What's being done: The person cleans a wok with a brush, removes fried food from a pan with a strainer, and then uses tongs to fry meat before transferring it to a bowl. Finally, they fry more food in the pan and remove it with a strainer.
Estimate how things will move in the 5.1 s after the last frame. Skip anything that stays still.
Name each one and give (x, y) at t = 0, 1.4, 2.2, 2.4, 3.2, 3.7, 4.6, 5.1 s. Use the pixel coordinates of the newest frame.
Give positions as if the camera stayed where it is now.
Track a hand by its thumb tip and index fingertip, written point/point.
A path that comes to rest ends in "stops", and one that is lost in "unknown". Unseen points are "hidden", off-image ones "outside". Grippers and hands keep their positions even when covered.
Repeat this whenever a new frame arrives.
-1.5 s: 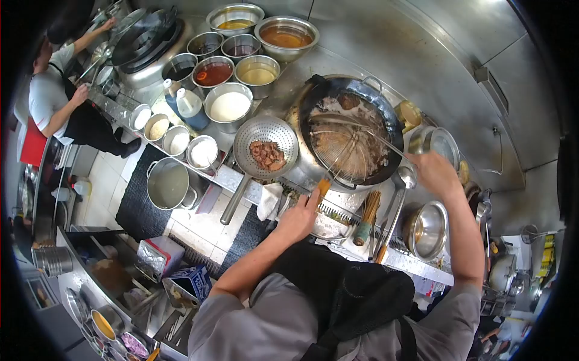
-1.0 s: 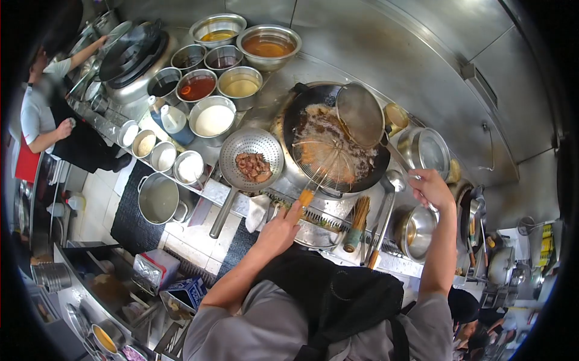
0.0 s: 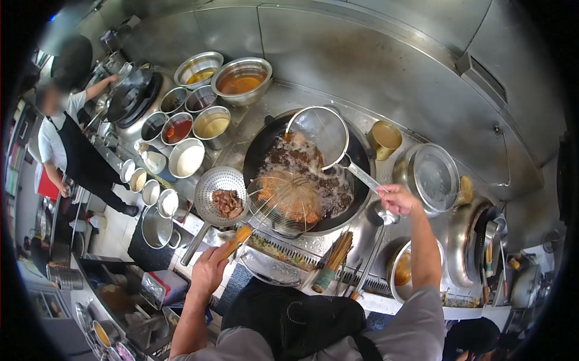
fine mesh strainer with metal handle: (319, 140) (365, 159) (420, 267) stops
perforated steel ladle: (220, 198) (219, 201) (212, 218) (225, 213) (172, 357) outside (68, 316) (67, 316)
browned meat pieces: (227, 203) (227, 203) (218, 227) (230, 225) outside outside (66, 318) (77, 329)
left hand: (227, 258)/(226, 241) (190, 252)/(183, 243) (212, 288)/(212, 287) (242, 296)/(243, 294) outside outside outside (90, 347)/(93, 348)
right hand: (381, 192)/(377, 189) (334, 287)/(331, 280) (318, 287)/(324, 273) (238, 278)/(237, 281) outside outside (80, 316)/(79, 313) (78, 311)/(74, 306)

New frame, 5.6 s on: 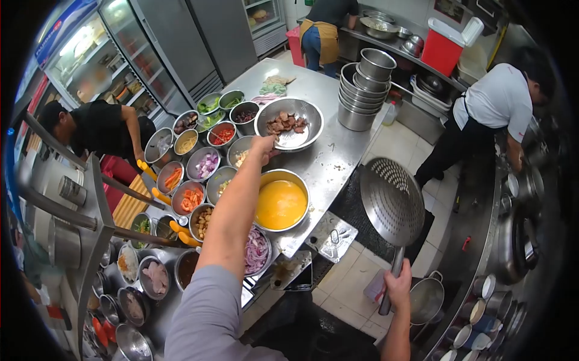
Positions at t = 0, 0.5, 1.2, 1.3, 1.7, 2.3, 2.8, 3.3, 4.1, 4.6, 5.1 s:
perforated steel ladle: (393, 204) (411, 212) outside outside outside outside stops
browned meat pieces: (287, 124) (294, 143) stops
shallow steel mixing bowl: (289, 124) (297, 138) stops
left hand: (275, 136)/(274, 135) (255, 148)/(241, 145) outside outside outside outside outside unknown
right hand: (387, 268)/(393, 262) (383, 284)/(383, 276) outside unknown

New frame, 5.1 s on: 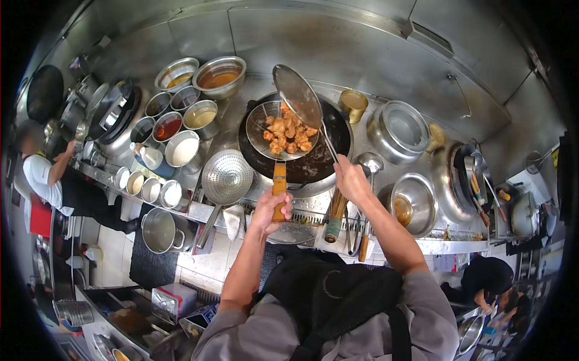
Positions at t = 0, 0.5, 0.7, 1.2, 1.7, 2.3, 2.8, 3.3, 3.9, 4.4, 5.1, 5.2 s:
wire spider skimmer with wooden handle: (281, 134) (294, 141) (298, 139) (284, 133) (229, 179) (242, 149) (250, 133) (238, 145) hidden hidden (123, 225) (125, 232)
fine mesh strainer with metal handle: (299, 99) (419, 190) (413, 202) hidden hidden hidden hidden hidden hidden hidden hidden hidden
browned meat pieces: hidden hidden hidden hidden (107, 352) (107, 352) (107, 352) (107, 352) (107, 352) outside outside outside
golden fried chicken pieces: (289, 132) (299, 138) (301, 137) (272, 144) (221, 214) (235, 176) (245, 154) (226, 179) hidden hidden (122, 234) (123, 239)
shallow steel mixing bowl: (104, 349) (104, 349) (104, 349) (104, 349) (104, 349) (104, 349) (104, 349) (104, 349) (106, 348) (100, 360) outside outside
left hand: (283, 192)/(283, 188) (291, 203)/(296, 193) (297, 203)/(300, 196) (307, 205)/(306, 202) (228, 294)/(239, 280) outside outside outside outside outside outside outside
right hand: (337, 164)/(340, 162) (406, 235)/(399, 237) (400, 244)/(394, 245) (298, 193)/(287, 204) (277, 276)/(260, 245) (221, 326)/(201, 294) (275, 191)/(260, 185) (231, 214)/(220, 206) (128, 267)/(127, 258) (113, 278)/(113, 273) (131, 294)/(128, 295) (132, 294)/(129, 295)

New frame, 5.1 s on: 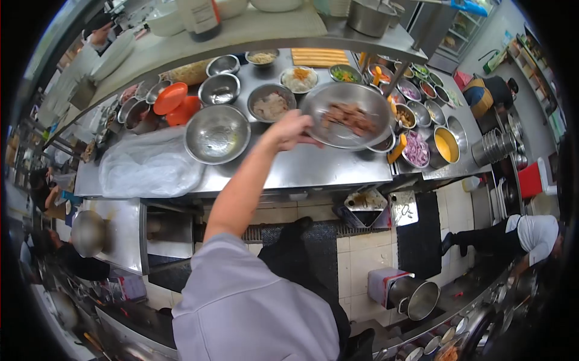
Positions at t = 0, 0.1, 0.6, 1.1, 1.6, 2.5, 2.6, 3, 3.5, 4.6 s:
wire spider skimmer with wooden handle: (447, 354) (447, 349) (431, 338) (434, 327) (436, 327) (504, 155) (497, 141) (484, 127) (476, 122) (533, 227)
browned meat pieces: (348, 118) (297, 93) hidden hidden hidden hidden hidden hidden hidden hidden
golden fried chicken pieces: (447, 355) (447, 351) (438, 331) (435, 320) (440, 324) (497, 165) (491, 152) (471, 133) (461, 131) (461, 131)
shallow steel mixing bowl: (346, 116) (295, 93) (214, 69) (228, 65) (222, 69) (472, 126) (468, 126) (465, 127) (466, 124) (504, 171)
left hand: (313, 119)/(318, 115) (265, 107)/(267, 100) (192, 62)/(186, 61) (208, 62)/(201, 54) (195, 70)/(200, 64) (458, 119)/(456, 110) (455, 120)/(452, 113) (450, 120)/(450, 117) (450, 120)/(448, 115) (487, 229)/(482, 232)
right hand: (447, 314)/(451, 302) (445, 317)/(449, 305) (424, 346)/(429, 336) outside/(410, 353) (417, 356)/(424, 343) (495, 184)/(491, 183) (490, 167)/(487, 168) (475, 154)/(475, 156) (473, 157)/(475, 159) (496, 224)/(487, 222)

